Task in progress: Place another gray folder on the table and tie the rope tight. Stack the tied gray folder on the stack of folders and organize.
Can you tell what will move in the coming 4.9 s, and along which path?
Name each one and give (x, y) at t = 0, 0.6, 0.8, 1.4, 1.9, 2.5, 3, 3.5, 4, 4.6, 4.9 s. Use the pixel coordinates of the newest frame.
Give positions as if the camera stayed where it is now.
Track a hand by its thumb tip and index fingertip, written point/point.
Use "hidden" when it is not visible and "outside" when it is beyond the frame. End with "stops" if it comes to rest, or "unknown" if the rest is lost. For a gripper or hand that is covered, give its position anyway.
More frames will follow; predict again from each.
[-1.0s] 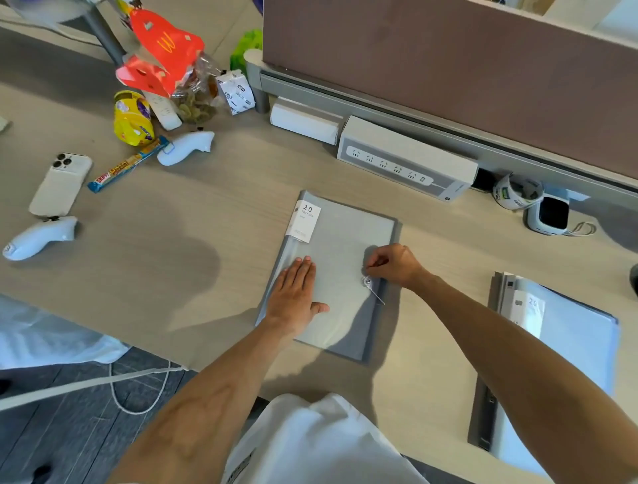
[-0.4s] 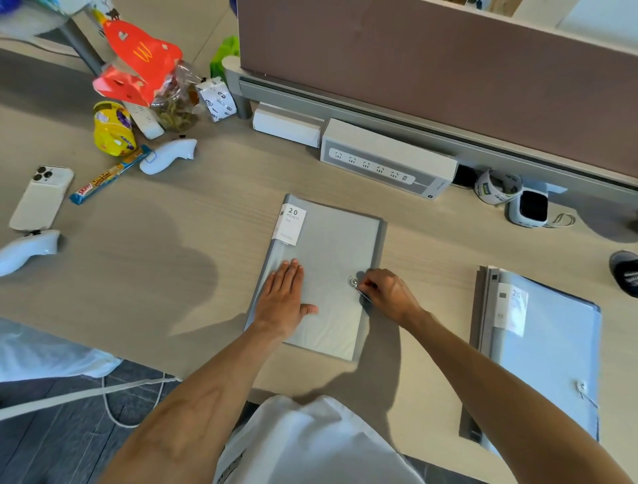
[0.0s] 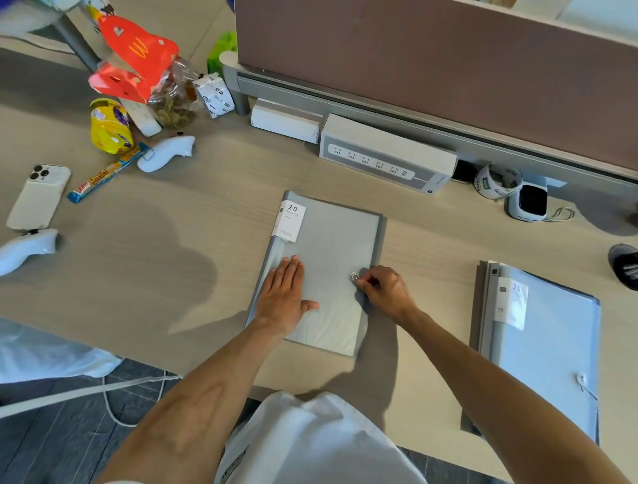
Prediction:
gray folder with string tie: (317, 272) (321, 275) (319, 277) (406, 275) (548, 360) (556, 390) (570, 382) (623, 312) (603, 302) (585, 288) (568, 281)
stack of gray and black folders: (538, 354) (538, 354) (538, 354) (538, 354) (538, 354) (538, 354) (549, 370) (612, 277) (592, 273) (582, 264) (566, 260)
left hand: (318, 300)/(297, 259) (300, 279)/(287, 253) (290, 277)/(269, 258) (375, 255)/(375, 249) (514, 334)/(500, 308) (546, 381)/(486, 337) (578, 376)/(542, 341) (576, 309)/(561, 253) (586, 282)/(539, 223) (543, 289)/(529, 225) (521, 290)/(508, 228)
right hand: (357, 279)/(366, 289) (363, 293)/(366, 289) (369, 299)/(362, 293) (481, 286)/(468, 286) outside/(634, 361) (625, 391)/(600, 404) (633, 391)/(622, 381) outside outside (608, 296)/outside (584, 302)/(625, 298)

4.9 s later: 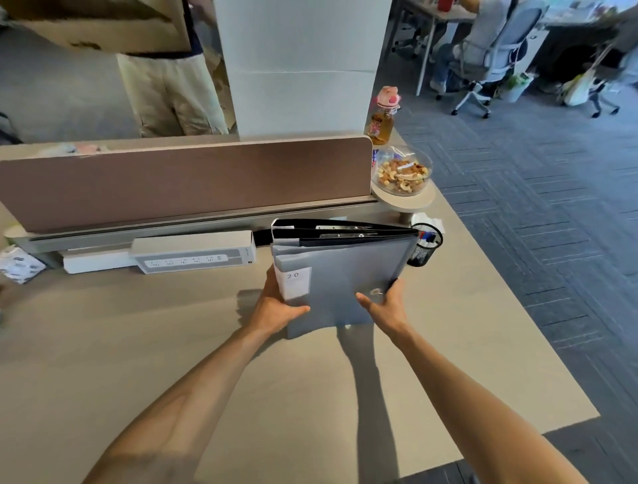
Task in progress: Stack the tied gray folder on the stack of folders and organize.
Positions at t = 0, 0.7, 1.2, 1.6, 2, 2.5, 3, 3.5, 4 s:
gray folder with string tie: (339, 286) (375, 301) (383, 303) stops
stack of gray and black folders: (341, 271) (372, 304) (380, 306) (381, 305) stops
left hand: (311, 309)/(284, 269) (358, 301)/(324, 289) (366, 303)/(331, 297) (369, 301)/(334, 297) (361, 289)/(332, 285) (343, 276)/(332, 276) (342, 278)/(339, 281) (337, 282)/(325, 279) (331, 291)/(321, 286)
right hand: (356, 296)/(380, 280) (390, 300)/(407, 295) (400, 299)/(418, 291) (403, 297)/(421, 291) (404, 290)/(418, 287) (412, 290)/(420, 288) (412, 288)/(419, 290) (414, 288)/(421, 287) (403, 288)/(407, 281)

